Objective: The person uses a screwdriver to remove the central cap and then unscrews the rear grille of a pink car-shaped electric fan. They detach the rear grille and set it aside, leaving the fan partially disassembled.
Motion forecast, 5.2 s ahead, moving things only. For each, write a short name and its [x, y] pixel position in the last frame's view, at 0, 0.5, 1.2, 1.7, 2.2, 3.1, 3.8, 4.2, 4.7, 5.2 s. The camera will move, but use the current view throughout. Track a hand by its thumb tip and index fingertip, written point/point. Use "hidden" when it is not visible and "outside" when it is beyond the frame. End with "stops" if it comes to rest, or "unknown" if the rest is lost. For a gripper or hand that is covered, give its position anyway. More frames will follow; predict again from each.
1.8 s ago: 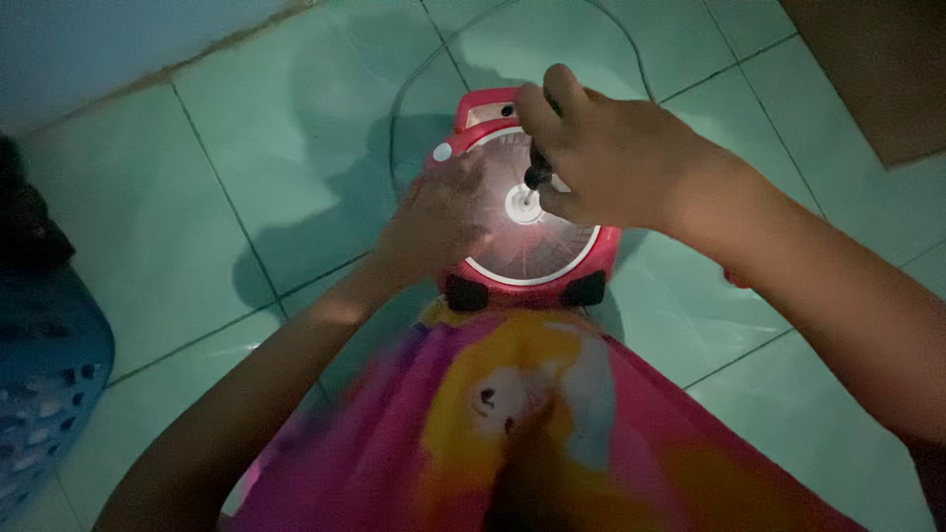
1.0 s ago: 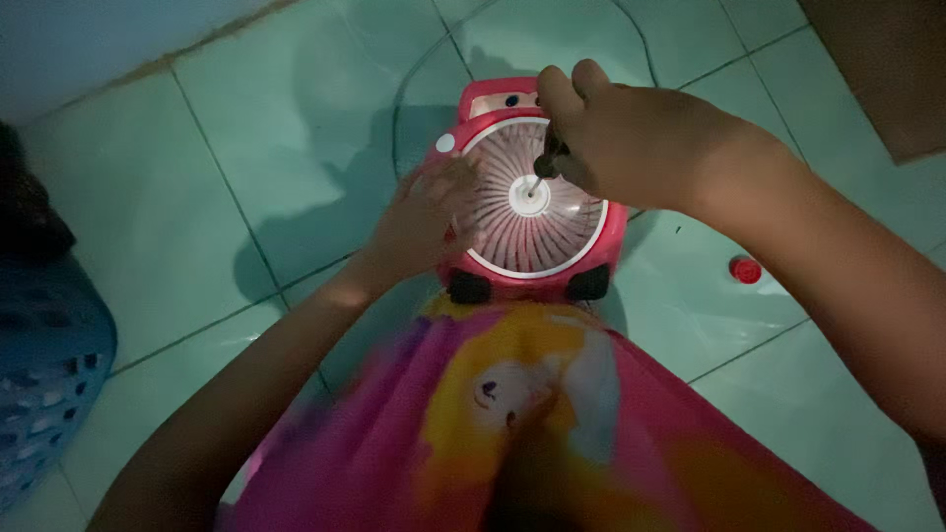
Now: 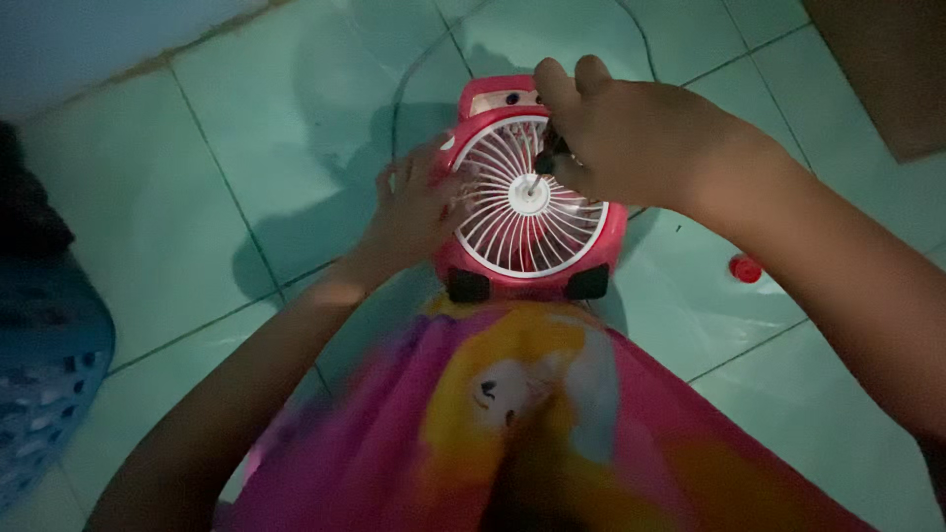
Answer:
black and yellow screwdriver: [548, 155] [552, 164] [560, 165] [562, 163] [552, 166] [548, 164] [561, 170] [550, 169] [556, 176] [558, 165]
left hand: [467, 212]/[466, 174] [456, 215]/[464, 177] [466, 230]/[466, 197] [459, 235]/[455, 174] [474, 221]/[457, 150] [481, 240]/[473, 168] [482, 243]/[468, 164] [483, 245]/[468, 173] [482, 244]/[460, 175] [478, 247]/[454, 174]
right hand: [560, 158]/[569, 90] [546, 163]/[567, 111] [570, 182]/[576, 111] [590, 179]/[591, 115] [562, 147]/[578, 139] [572, 162]/[561, 115] [574, 208]/[552, 113] [540, 164]/[572, 113] [593, 154]/[591, 145] [570, 182]/[556, 129]

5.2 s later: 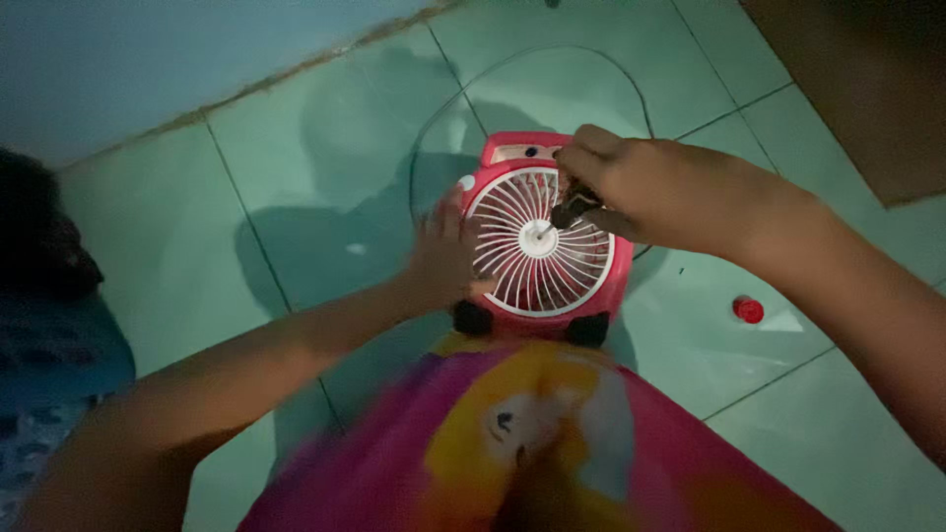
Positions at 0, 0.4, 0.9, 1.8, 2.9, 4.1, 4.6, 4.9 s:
black and yellow screwdriver: [571, 210] [553, 213] [557, 199] [554, 228] [560, 208] stops
left hand: [491, 283]/[469, 216] [491, 291]/[466, 215] [497, 297]/[468, 217] [483, 265]/[471, 239] [475, 255]/[468, 246] [482, 248]/[465, 246] [508, 274]/[501, 188] [507, 286]/[517, 204]
right hand: [582, 225]/[568, 179] [549, 206]/[587, 175] [564, 219]/[560, 162] [549, 206]/[538, 200] [564, 180]/[578, 161] [576, 223]/[549, 185] [547, 188]/[599, 173] [581, 226]/[594, 182]

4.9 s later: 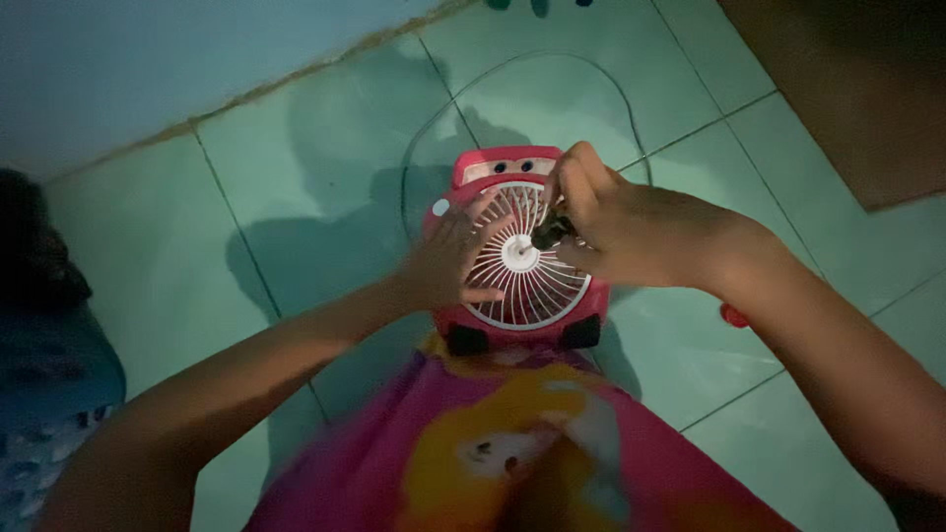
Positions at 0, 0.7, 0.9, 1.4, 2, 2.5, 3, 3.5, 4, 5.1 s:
left hand: [498, 302]/[507, 219] [509, 302]/[518, 222] [508, 304]/[516, 230] [509, 301]/[516, 226] [514, 302]/[516, 228] [516, 309]/[506, 232] [515, 304]/[506, 233] [521, 298]/[502, 228] [516, 294]/[501, 233] [506, 285]/[497, 232]
right hand: [571, 247]/[583, 201] [551, 247]/[543, 171] [582, 220]/[585, 191] [531, 202]/[587, 194] [563, 204]/[563, 196] [610, 226]/[593, 209] [575, 224]/[583, 220] [557, 239]/[557, 184] [548, 250]/[546, 198] [562, 227]/[563, 191]

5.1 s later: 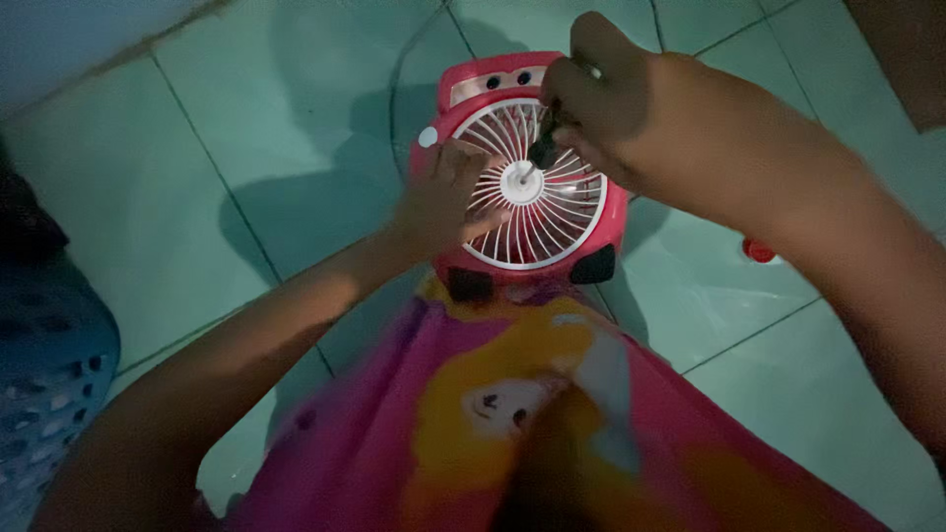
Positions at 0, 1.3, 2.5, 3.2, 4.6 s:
black and yellow screwdriver: [545, 146] [548, 166] [536, 156] [550, 156] [550, 152]
left hand: [506, 219]/[495, 158] [478, 237]/[468, 177] [479, 239]/[466, 183] [480, 243]/[465, 173] [510, 211]/[501, 145]
right hand: [572, 142]/[575, 94] [568, 196]/[542, 109] [531, 139]/[568, 98] [599, 152]/[566, 114] [581, 131]/[550, 97]

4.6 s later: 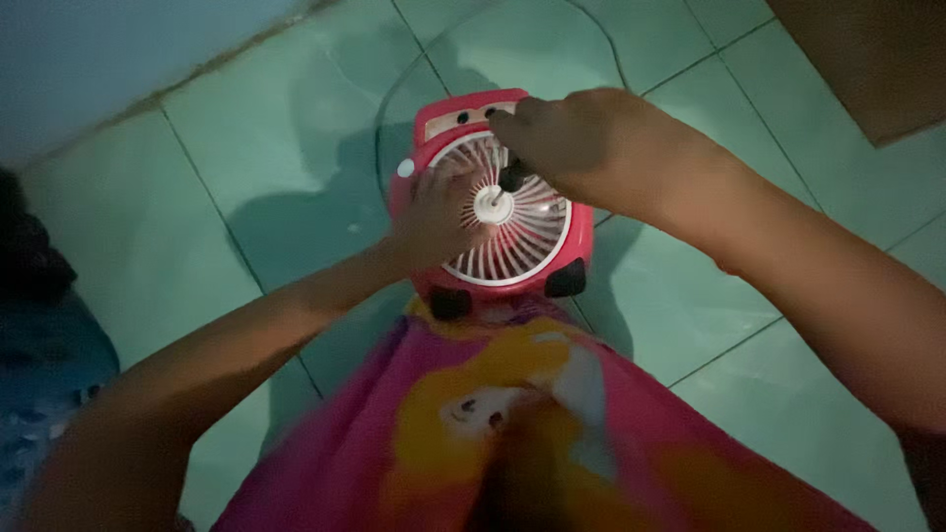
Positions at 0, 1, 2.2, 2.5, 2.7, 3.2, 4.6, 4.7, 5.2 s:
black and yellow screwdriver: [513, 176] [521, 190] [637, 266] [636, 263] [628, 280] stops
small red round cap: [727, 267] [727, 267] [727, 267] [727, 267] [727, 267] [718, 266] [482, 205] [485, 205] [491, 202]
left hand: [490, 233]/[480, 173] [495, 238]/[499, 170] [496, 236]/[494, 172] [494, 235]/[491, 173] [493, 233]/[491, 171] [492, 235]/[490, 173] [491, 241]/[491, 187] [489, 244]/[492, 191] [485, 243]/[501, 199]
right hand: [537, 156]/[508, 128] [546, 191]/[546, 160] [651, 291]/[658, 263] [637, 261]/[652, 253] [683, 260]/[693, 234] [702, 274]/[722, 251] [512, 223]/[495, 190] [515, 224]/[497, 191] [495, 225]/[515, 186]

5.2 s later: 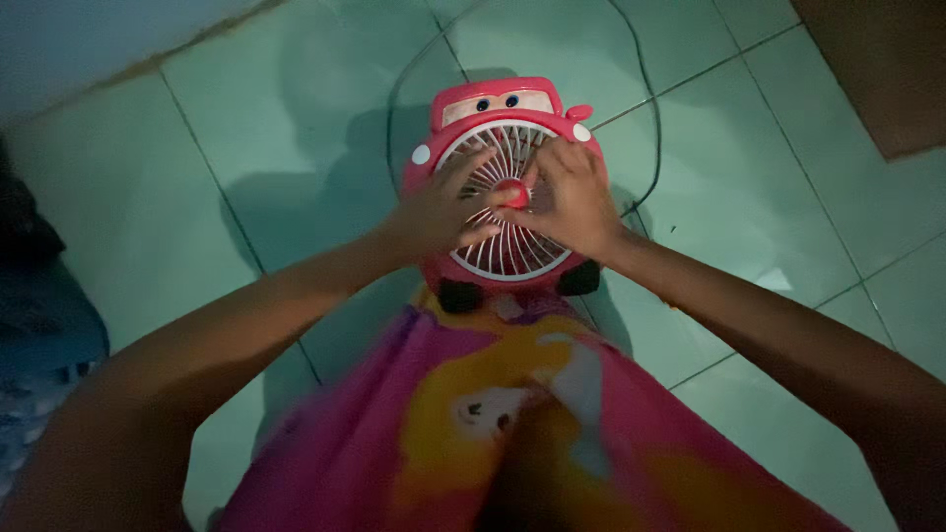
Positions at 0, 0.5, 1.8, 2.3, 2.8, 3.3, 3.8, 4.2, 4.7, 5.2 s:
left hand: [497, 235]/[516, 190] [496, 238]/[518, 190] [493, 227]/[520, 192] [504, 219]/[514, 199] [521, 222]/[525, 198] [515, 219]/[527, 182] [486, 214]/[513, 196] [488, 226]/[513, 199] [494, 221]/[530, 189] [499, 234]/[479, 139]
right hand: [508, 216]/[532, 177] [533, 218]/[523, 181] [529, 219]/[534, 182] [524, 221]/[529, 187] [544, 218]/[530, 198] [542, 238]/[528, 210] [555, 260]/[545, 228] [539, 250]/[540, 201] [546, 235]/[545, 186] [531, 222]/[504, 190]

